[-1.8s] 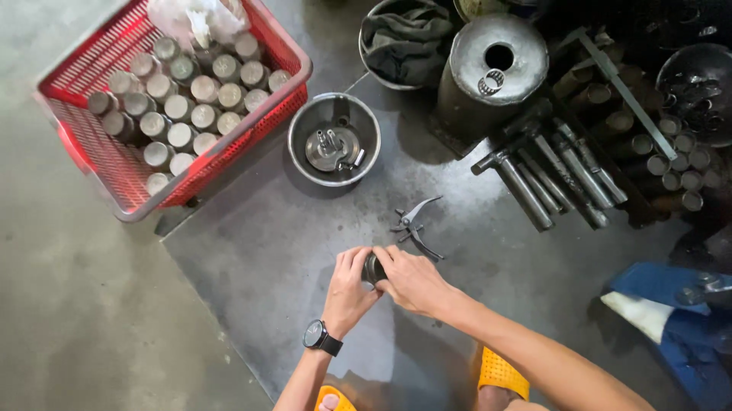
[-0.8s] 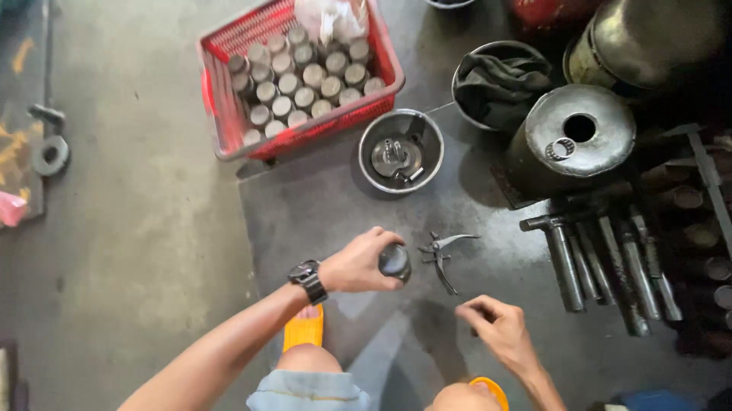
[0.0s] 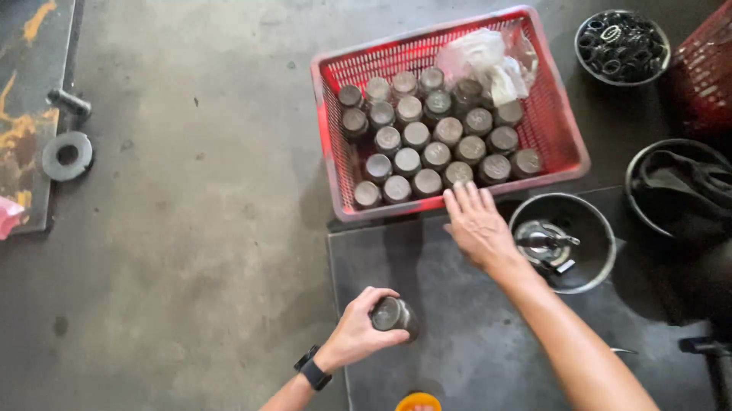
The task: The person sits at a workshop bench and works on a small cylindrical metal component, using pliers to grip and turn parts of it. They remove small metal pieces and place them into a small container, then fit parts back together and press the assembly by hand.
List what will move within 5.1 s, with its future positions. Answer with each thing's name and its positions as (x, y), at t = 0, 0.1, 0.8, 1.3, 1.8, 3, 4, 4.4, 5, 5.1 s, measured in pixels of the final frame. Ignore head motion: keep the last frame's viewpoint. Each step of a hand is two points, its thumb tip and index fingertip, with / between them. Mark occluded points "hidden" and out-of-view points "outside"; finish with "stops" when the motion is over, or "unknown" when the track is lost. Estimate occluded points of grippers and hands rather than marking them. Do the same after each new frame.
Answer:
small glass jar with dark grey lid: (391, 314) (372, 288) (367, 146) stops
small glass jar of needle rollers: (379, 169) (379, 169) (379, 169) (379, 169) (379, 169) (419, 206) (512, 332) (471, 343) (506, 355) (502, 356)
round grey-brown jar lid: (377, 166) (377, 166) (377, 166) (377, 166) (377, 166) (424, 203) (517, 330) (474, 338) (510, 356) (506, 356)
left hand: (406, 335)/(397, 297) (389, 310)/(379, 273) (367, 164)/(366, 126) (368, 165)/(369, 150) (365, 162)/(369, 151) (429, 225)/(429, 178) (510, 350)/(512, 305) (486, 358)/(463, 316) (512, 368)/(501, 328) (507, 373)/(496, 333)
right hand: (446, 226)/(451, 190) (437, 211)/(448, 194) (441, 217)/(456, 207) (440, 213)/(453, 202) (438, 213)/(455, 201) (438, 208)/(447, 199) (496, 276)/(481, 276) (475, 302)/(457, 309) (539, 313)/(534, 288) (512, 358)/(512, 306)

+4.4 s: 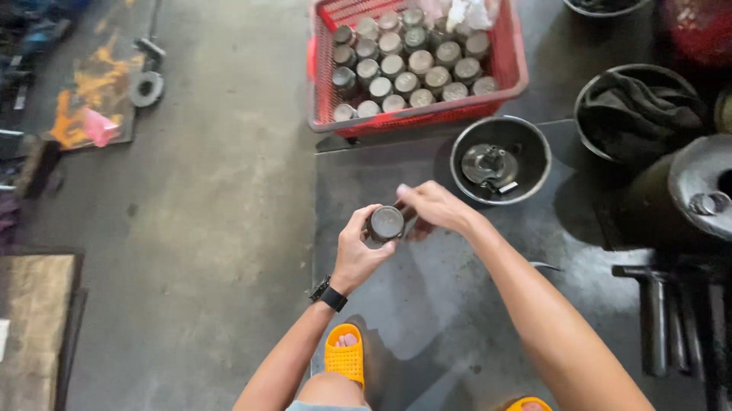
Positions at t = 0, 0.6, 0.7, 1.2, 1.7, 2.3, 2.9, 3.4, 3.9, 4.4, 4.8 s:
small glass jar of needle rollers: (383, 226) (405, 235) (404, 237) (416, 256) (433, 268) (432, 268) (417, 256) (412, 257) (422, 259) (431, 259) (433, 262)
round grey-brown jar lid: (387, 223) (408, 236) (407, 238) (426, 253) (445, 270) (442, 270) (477, 260) (452, 264) (439, 265) stops
left hand: (396, 242)/(383, 206) (414, 251)/(405, 213) (411, 256)/(401, 217) (428, 276)/(417, 225) (437, 290)/(438, 253) (435, 290)/(439, 251) (420, 273)/(422, 234) (406, 272)/(421, 250) (405, 275)/(424, 254) (417, 283)/(428, 260) (420, 288)/(431, 266)
right hand: (396, 196)/(394, 212) (436, 202)/(442, 186) (413, 240)/(429, 205) (404, 255)/(447, 255) (426, 269)/(458, 277) (430, 282)/(456, 269) (467, 281)/(474, 246) (448, 280)/(454, 250) (435, 280)/(437, 251) stops

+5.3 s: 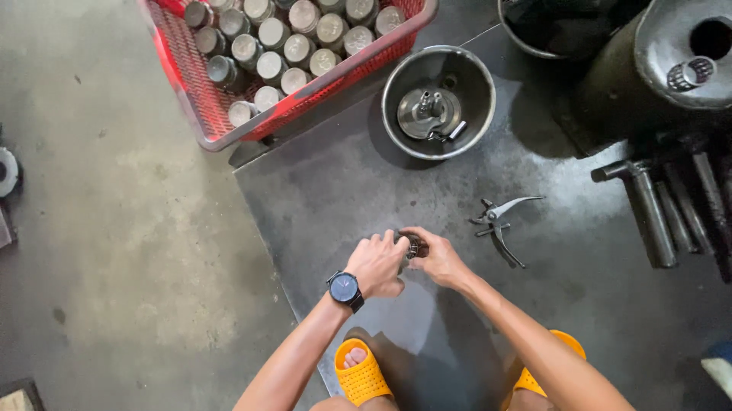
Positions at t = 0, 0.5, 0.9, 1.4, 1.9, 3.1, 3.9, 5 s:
small glass jar of needle rollers: (399, 248) (400, 247) (366, 210) stops
round grey-brown jar lid: (415, 244) (415, 242) (422, 219) stops
slotted metal bearing cage: (691, 73) (691, 73) (691, 73) (691, 73) (412, 224) (398, 235) (401, 235) (395, 231)
left hand: (392, 277)/(397, 247) (390, 275)/(394, 247) (384, 230)/(374, 220) (388, 232)/(374, 215) (411, 226)/(409, 222) (403, 239)/(408, 229) (408, 239)/(413, 230) (403, 235)/(408, 229)
right hand: (412, 264)/(401, 233) (411, 262)/(403, 229) (429, 239)/(441, 197) (603, 166)/(621, 156) (425, 233)/(424, 210) (430, 224)/(434, 217) (425, 230)/(422, 224) (429, 222)/(435, 219)

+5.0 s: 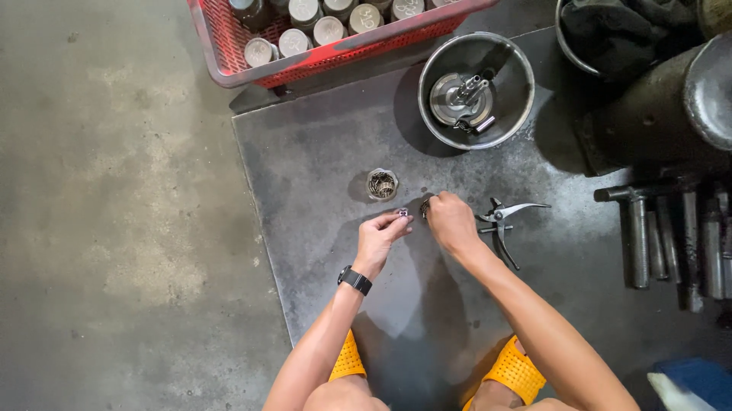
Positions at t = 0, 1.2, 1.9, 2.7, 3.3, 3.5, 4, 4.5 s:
right hand: (427, 210)/(434, 208) (428, 215)/(433, 210) (419, 217)/(417, 212) (428, 213)/(428, 206) (432, 213)/(439, 208) (426, 212)/(424, 207) (442, 199)/(445, 194) (440, 209)/(437, 203)

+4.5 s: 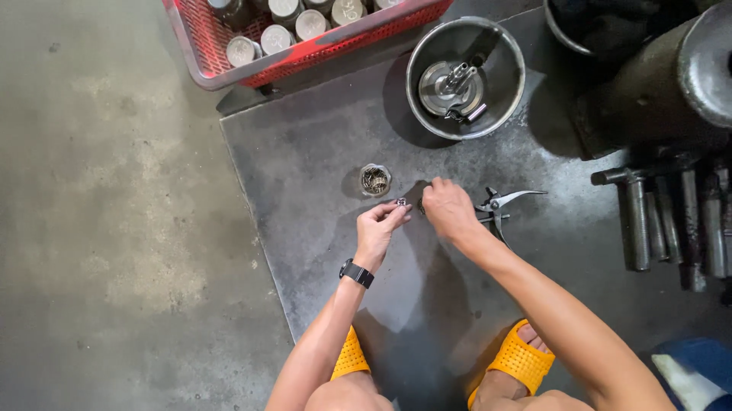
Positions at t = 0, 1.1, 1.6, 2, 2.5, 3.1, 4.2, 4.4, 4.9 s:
right hand: (436, 203)/(433, 198) (425, 203)/(425, 196) (420, 202)/(420, 199) (426, 213)/(427, 210) (427, 206)/(432, 199) (425, 201)/(430, 198) (431, 201)/(428, 197) (418, 207)/(416, 200) (445, 202)/(445, 196)

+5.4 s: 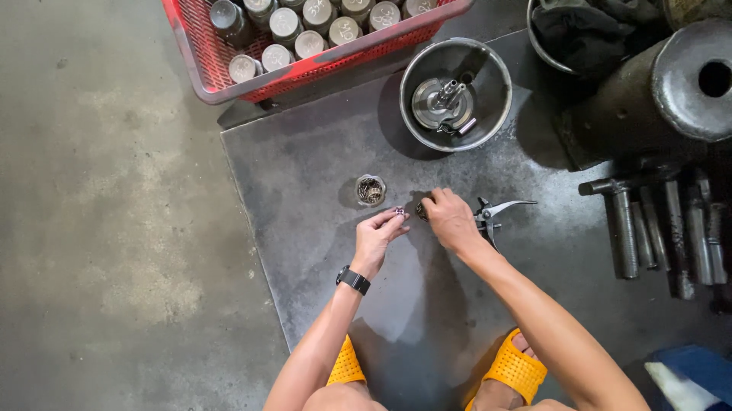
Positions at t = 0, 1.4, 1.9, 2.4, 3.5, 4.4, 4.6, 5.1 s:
round grey-brown jar lid: (427, 209) (421, 209) (412, 211) stops
right hand: (430, 211)/(428, 207) (421, 233)/(419, 197) (426, 214)/(420, 204) (419, 215)/(427, 209) (417, 220)/(419, 213) (406, 215)/(405, 209) (406, 216)/(409, 211) (421, 219)/(418, 213)

